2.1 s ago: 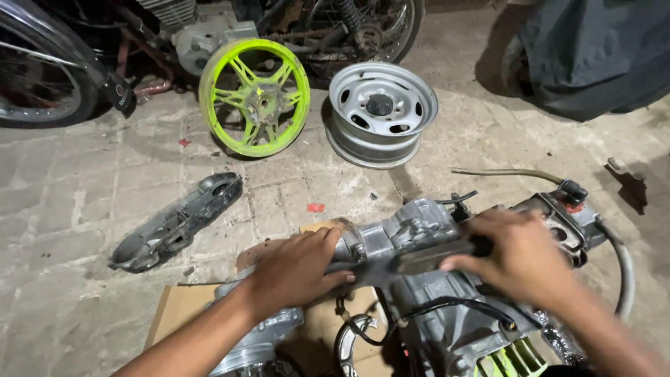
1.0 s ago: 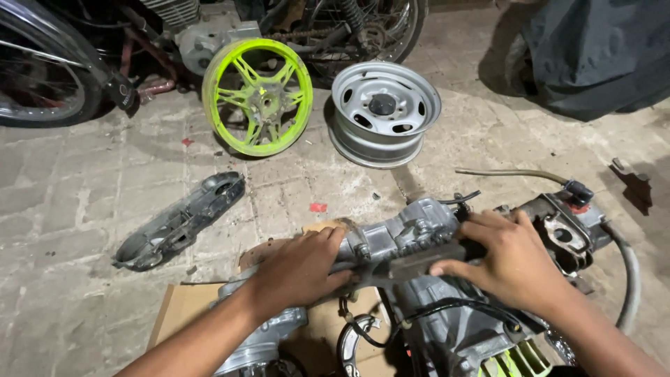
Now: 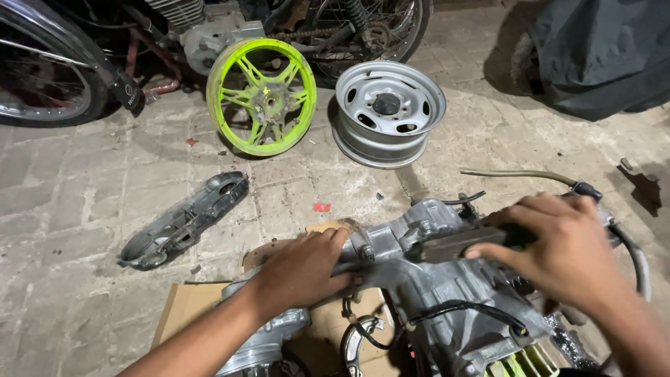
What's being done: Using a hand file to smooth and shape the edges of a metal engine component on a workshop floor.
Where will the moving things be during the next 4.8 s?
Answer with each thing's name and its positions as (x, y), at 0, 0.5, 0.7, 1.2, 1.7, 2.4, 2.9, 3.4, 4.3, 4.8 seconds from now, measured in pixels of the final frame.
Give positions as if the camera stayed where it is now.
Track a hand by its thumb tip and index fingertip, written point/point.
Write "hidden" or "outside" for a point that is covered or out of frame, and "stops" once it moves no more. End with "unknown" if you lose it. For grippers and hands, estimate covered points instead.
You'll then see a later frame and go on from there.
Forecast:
wooden-backed wire brush: (473, 242) (492, 210) (482, 207) (459, 217) (461, 216) (452, 213) (465, 225) (475, 232) (433, 192) (439, 197)
left hand: (358, 279)/(338, 248) (349, 278)/(341, 244) (355, 279)/(335, 254) (353, 278)/(336, 254) (361, 279)/(338, 256) (352, 277)/(337, 254) (353, 278)/(335, 256) (347, 277)/(339, 252) (343, 278)/(338, 256) (337, 284)/(340, 251)
right hand: (472, 258)/(498, 227) (513, 214)/(516, 220) (505, 244)/(496, 201) (478, 253)/(470, 211) (481, 256)/(476, 214) (458, 256)/(474, 199) (487, 274)/(490, 215) (494, 278)/(497, 225) (459, 226)/(446, 171) (461, 237)/(453, 180)

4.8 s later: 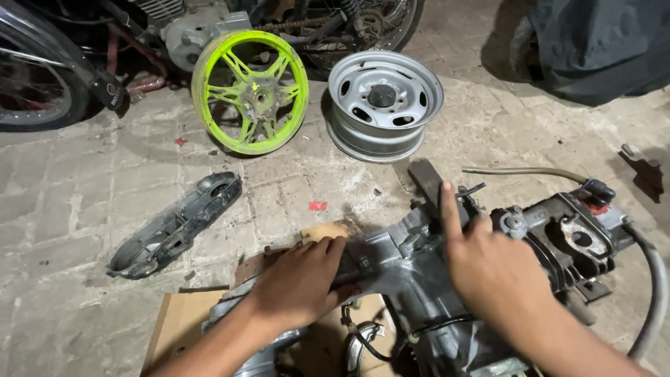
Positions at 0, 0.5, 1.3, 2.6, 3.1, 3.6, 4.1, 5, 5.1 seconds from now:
wooden-backed wire brush: (439, 196) (458, 210) (483, 213) (488, 220) (482, 211) (472, 203) (476, 204) (487, 222) (478, 214)
left hand: (334, 289)/(336, 254) (340, 282)/(332, 258) (348, 287)/(337, 255) (349, 285)/(336, 251) (349, 284)/(335, 246) (353, 286)/(339, 247) (354, 285)/(341, 248) (348, 287)/(337, 245) (341, 289)/(336, 256)
right hand: (462, 238)/(452, 177) (474, 252)/(474, 190) (497, 252)/(498, 197) (513, 284)/(500, 205) (499, 271)/(489, 196) (493, 257)/(481, 191) (486, 242)/(489, 194) (505, 253)/(494, 217) (489, 247)/(485, 209)

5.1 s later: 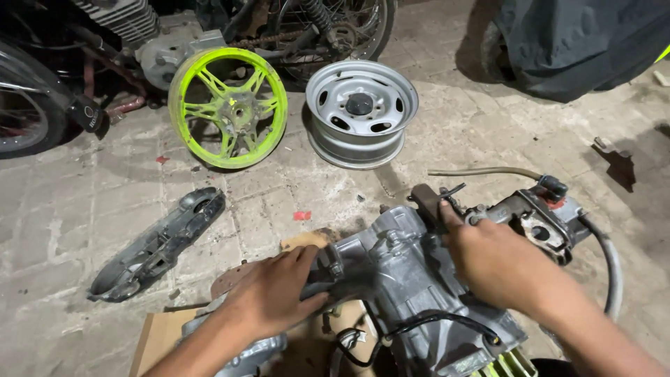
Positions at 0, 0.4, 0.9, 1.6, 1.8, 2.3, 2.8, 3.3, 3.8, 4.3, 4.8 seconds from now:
wooden-backed wire brush: (440, 216) (483, 257) (504, 277) (486, 262) (453, 225) (496, 245) (455, 216) (442, 213) (443, 214) (445, 215) (454, 223)
left hand: (315, 298)/(310, 266) (315, 287)/(305, 264) (337, 291)/(333, 236) (340, 286)/(329, 237) (341, 285)/(331, 240) (338, 287)/(331, 243) (337, 288)/(327, 244) (346, 284)/(329, 239) (350, 281)/(331, 234) (342, 286)/(331, 234) (304, 287)/(331, 234)
right hand: (451, 247)/(447, 211) (505, 299)/(495, 246) (539, 321)/(524, 273) (513, 302)/(507, 273) (480, 258)/(469, 224) (534, 283)/(525, 269) (476, 234)/(468, 222) (453, 229)/(462, 228) (460, 232)/(466, 229) (459, 234)/(461, 217) (467, 246)/(472, 225)

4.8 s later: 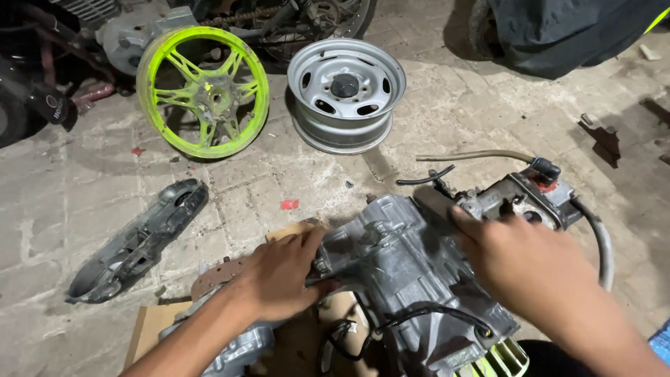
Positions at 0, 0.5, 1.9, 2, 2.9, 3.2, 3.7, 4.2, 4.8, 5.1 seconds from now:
wooden-backed wire brush: (450, 216) (447, 216) (467, 227) (461, 226) (451, 220) (438, 212) (438, 205) (440, 201) (452, 211) (461, 221)
left hand: (295, 286)/(322, 229) (349, 280)/(322, 248) (345, 285)/(350, 212) (342, 286)/(355, 215) (347, 288)/(380, 227) (361, 281)/(381, 224) (344, 281)/(383, 223) (349, 283)/(384, 222) (354, 284)/(387, 225) (352, 277)/(387, 224)
right hand: (464, 240)/(469, 217) (462, 240)/(463, 210) (491, 258)/(486, 238) (486, 262)/(483, 238) (475, 250)/(479, 234) (457, 239)/(453, 210) (455, 227)/(457, 203) (457, 229)/(456, 201) (471, 244)/(470, 222) (483, 263)/(482, 235)

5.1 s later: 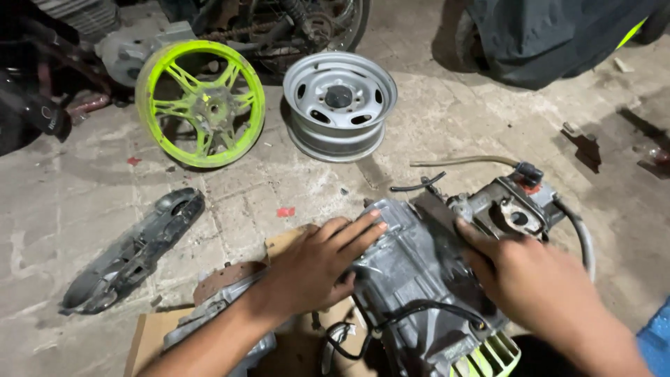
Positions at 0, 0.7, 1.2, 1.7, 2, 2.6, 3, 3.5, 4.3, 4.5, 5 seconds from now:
wooden-backed wire brush: (452, 221) (520, 184) (477, 193) (489, 208) (488, 196) (488, 207) (488, 199) (491, 213) (500, 275) (508, 289) (541, 327)
left hand: (349, 278)/(382, 224) (342, 276)/(376, 223) (353, 272)/(380, 222) (351, 275)/(378, 224) (352, 273)/(380, 220) (348, 274)/(381, 222) (349, 272)/(381, 223) (353, 274)/(380, 221) (352, 267)/(378, 221) (350, 262)/(360, 207) (309, 277)/(308, 221)
right hand: (474, 260)/(472, 233) (537, 226)/(546, 184) (492, 228)/(484, 192) (509, 254)/(500, 212) (513, 238)/(501, 204) (502, 252)/(496, 215) (497, 243)/(500, 201) (500, 269)/(500, 213) (514, 339)/(502, 263) (537, 359)/(514, 283) outside/(551, 316)

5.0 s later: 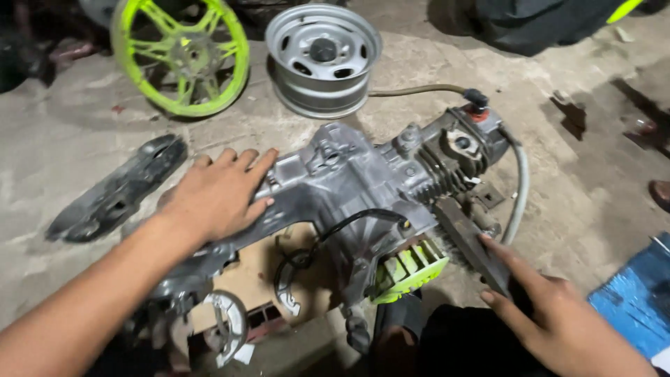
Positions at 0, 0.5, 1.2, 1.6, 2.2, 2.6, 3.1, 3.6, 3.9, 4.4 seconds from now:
wooden-backed wire brush: (474, 247) (480, 249) hidden hidden (311, 163) (354, 164) (331, 209) (349, 185) (364, 163) (361, 166)
left hand: (267, 198)/(269, 146) (226, 221)/(225, 166) (239, 225)/(244, 174) (244, 226)/(234, 174) (255, 224)/(237, 181) (243, 228)/(230, 184) (244, 215)/(229, 174) (276, 204)/(269, 161) (273, 220)/(273, 171) (273, 221)/(274, 173)
right hand: (497, 301)/(485, 238) (508, 315)/(505, 247) unknown

